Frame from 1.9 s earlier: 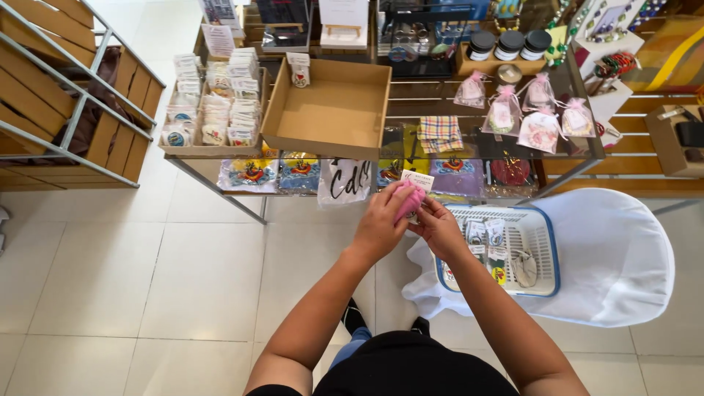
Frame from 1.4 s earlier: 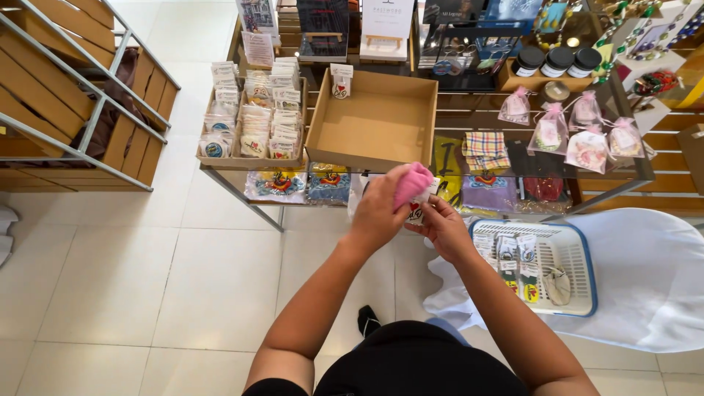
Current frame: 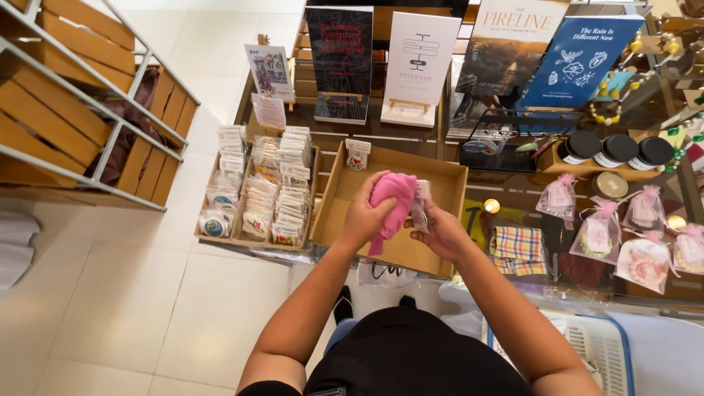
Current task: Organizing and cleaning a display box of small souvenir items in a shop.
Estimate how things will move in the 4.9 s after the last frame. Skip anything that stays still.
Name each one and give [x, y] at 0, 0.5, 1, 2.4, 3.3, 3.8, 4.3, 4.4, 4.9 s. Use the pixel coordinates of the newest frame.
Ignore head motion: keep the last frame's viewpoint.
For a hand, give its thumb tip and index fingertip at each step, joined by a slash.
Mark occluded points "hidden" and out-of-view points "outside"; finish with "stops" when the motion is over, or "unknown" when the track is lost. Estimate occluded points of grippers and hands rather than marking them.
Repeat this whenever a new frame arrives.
pink cleaning cloth: [394, 204] [384, 170] [391, 189] [370, 195] [329, 207] [346, 180] [312, 169] [312, 169] [306, 179]
packaged heart-logo souvenir: [421, 206] [405, 197] [414, 192] [413, 172] [355, 195] [354, 213] [364, 162] [360, 162] [355, 157]
left hand: [397, 204]/[391, 173] [380, 184]/[386, 148] [391, 197]/[399, 164] [361, 209]/[375, 181] [334, 197]/[339, 176] [340, 192]/[352, 166] [310, 178]/[315, 152] [309, 180]/[313, 154] [304, 188]/[308, 162]
right hand: [429, 196]/[412, 203] [423, 186]/[398, 190] [413, 191]/[406, 190] [420, 178]/[422, 176] [367, 195]/[368, 195] [362, 208]/[366, 208] [372, 170]/[374, 168] [369, 168]/[371, 167] [363, 165]/[367, 162]

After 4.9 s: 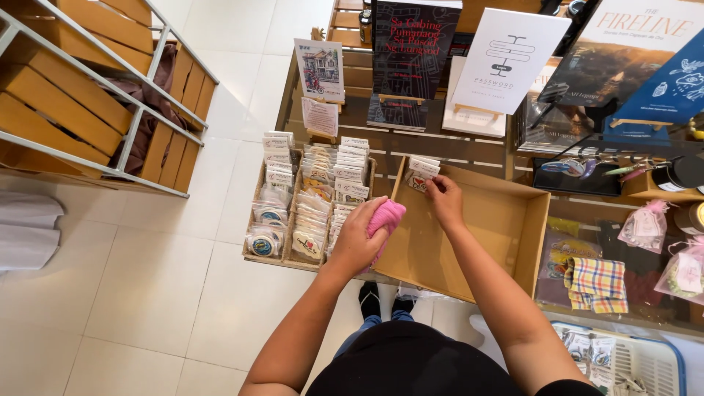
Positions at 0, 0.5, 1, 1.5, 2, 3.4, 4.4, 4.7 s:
pink cleaning cloth: [386, 219] [405, 238] [478, 291] outside outside outside outside outside
left hand: [384, 229]/[387, 199] [402, 248]/[408, 216] [482, 302]/[481, 264] outside outside outside/[581, 388] outside outside
right hand: [427, 182]/[430, 177] [451, 195]/[455, 190] [500, 285]/[486, 271] outside/[578, 393] outside [548, 353]/[562, 347] outside outside

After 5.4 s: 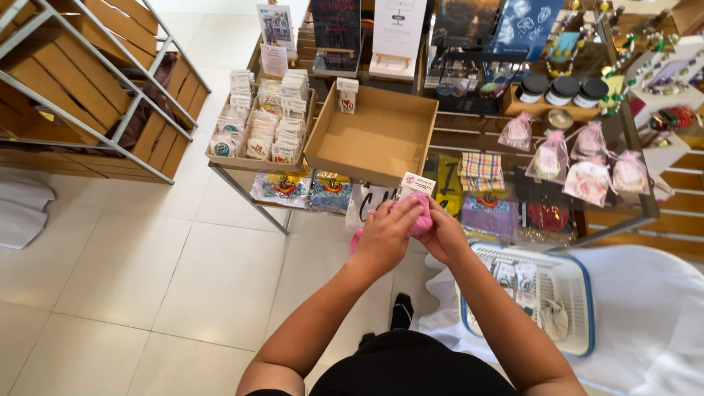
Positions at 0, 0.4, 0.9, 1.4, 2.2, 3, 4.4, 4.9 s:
pink cleaning cloth: [414, 216] [408, 159] [391, 149] [350, 139] [314, 99] [309, 104] [354, 119] [434, 199]
packaged heart-logo souvenir: [416, 189] [433, 162] [419, 139] [371, 125] [367, 123] [355, 112] [362, 113] [362, 113]
left hand: [405, 232]/[424, 207] [400, 180]/[407, 148] [392, 151]/[387, 132] [354, 139]/[358, 128] [317, 97]/[315, 84] [313, 101]/[308, 89] [357, 125]/[359, 108] [437, 208]/[438, 185]
right hand: [427, 210]/[421, 194] [440, 167]/[437, 163] [431, 141]/[424, 136] [378, 124]/[375, 121] [373, 124]/[379, 122] [357, 119]/[362, 116] [387, 127]/[394, 121] [456, 197]/[462, 191]

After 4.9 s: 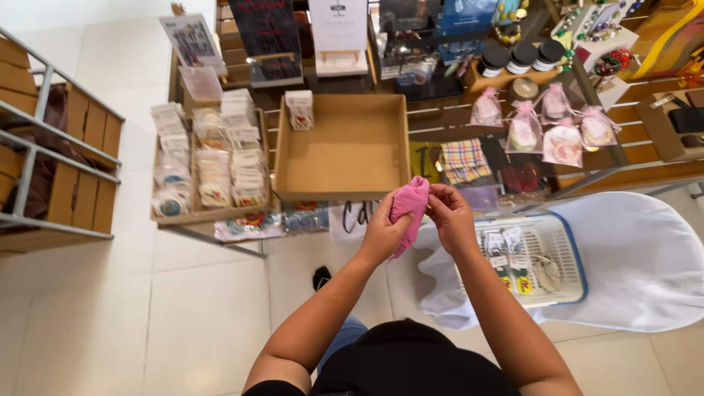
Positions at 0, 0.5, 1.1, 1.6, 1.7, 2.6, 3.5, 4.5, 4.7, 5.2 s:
pink cleaning cloth: [409, 209] [487, 286] [502, 275] [495, 273] [492, 274] [511, 283] [461, 335] [389, 224] [381, 190] [315, 151]
packaged heart-logo souvenir: hidden hidden [486, 285] [486, 285] [486, 285] [512, 280] [471, 288] [397, 217] [394, 195] [358, 142]
left hand: [414, 218]/[409, 193] [495, 296]/[488, 266] [510, 283]/[497, 257] [504, 277]/[488, 260] [500, 278]/[485, 262] [516, 294]/[504, 269] [455, 352]/[464, 324] [385, 243]/[386, 213] [379, 208]/[377, 178] [319, 157]/[309, 138]
right hand: [429, 197]/[432, 189] [509, 278]/[513, 269] [536, 278]/[540, 272] [497, 280]/[495, 273] [485, 284]/[483, 277] [519, 269]/[516, 267] [488, 275]/[482, 273] [393, 188]/[370, 196] [390, 166]/[374, 172] [367, 126]/[365, 124]

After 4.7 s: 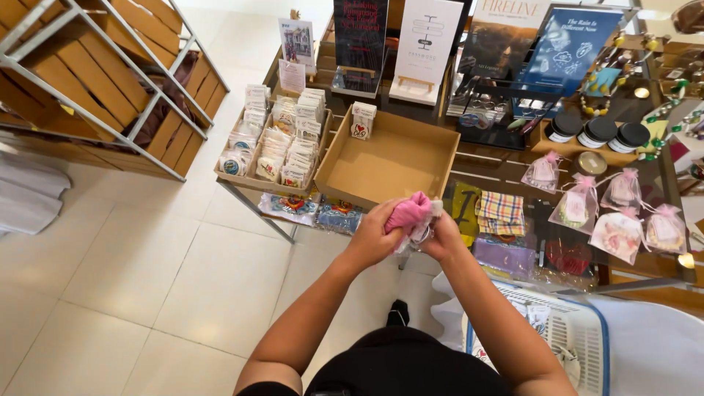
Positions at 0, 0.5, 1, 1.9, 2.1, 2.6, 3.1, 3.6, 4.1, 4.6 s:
pink cleaning cloth: [409, 215] [364, 160] [336, 132] [345, 129] [358, 134] [435, 198] [465, 289] [499, 387] [518, 367] [499, 350]
packaged heart-logo souvenir: [427, 224] [408, 164] [377, 156] [365, 150] stops
left hand: [403, 230]/[410, 202] [365, 166]/[362, 147] [336, 137]/[337, 120] [343, 135]/[350, 118] [356, 142]/[359, 124] [435, 209]/[434, 180] [467, 302]/[467, 272] outside/[499, 368] [525, 375]/[512, 349] [505, 355]/[493, 337]
right hand: [432, 196]/[414, 196] [422, 151]/[422, 150] [387, 144]/[393, 146] [382, 151]/[386, 143] [395, 152]/[398, 143] [454, 194]/[452, 183] [481, 284]/[479, 270] [543, 386]/[541, 369] [544, 369]/[541, 359] [499, 339]/[503, 328]

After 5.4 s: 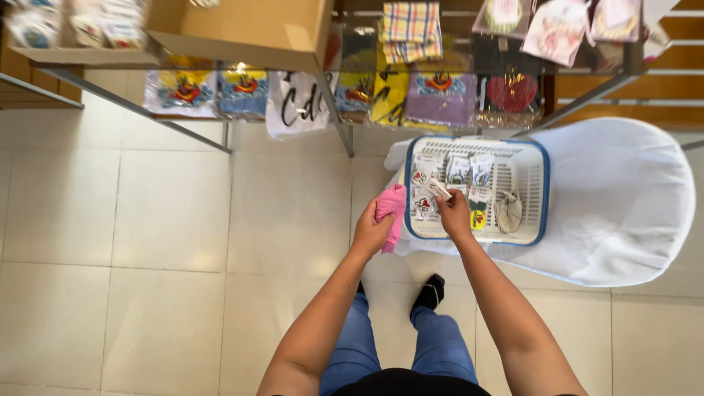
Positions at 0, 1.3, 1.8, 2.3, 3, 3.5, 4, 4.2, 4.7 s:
pink cleaning cloth: [391, 211] [131, 27] outside outside outside outside outside outside outside
packaged heart-logo souvenir: [432, 197] [222, 11] [265, 33] [251, 10] outside outside outside outside outside
packaged heart-logo souvenir: [435, 195] outside outside outside stops
left hand: [394, 218]/[388, 196] [134, 34]/[122, 8] outside outside outside outside outside outside outside
right hand: [438, 196]/[444, 192] outside [265, 16]/[276, 9] outside outside outside outside outside outside

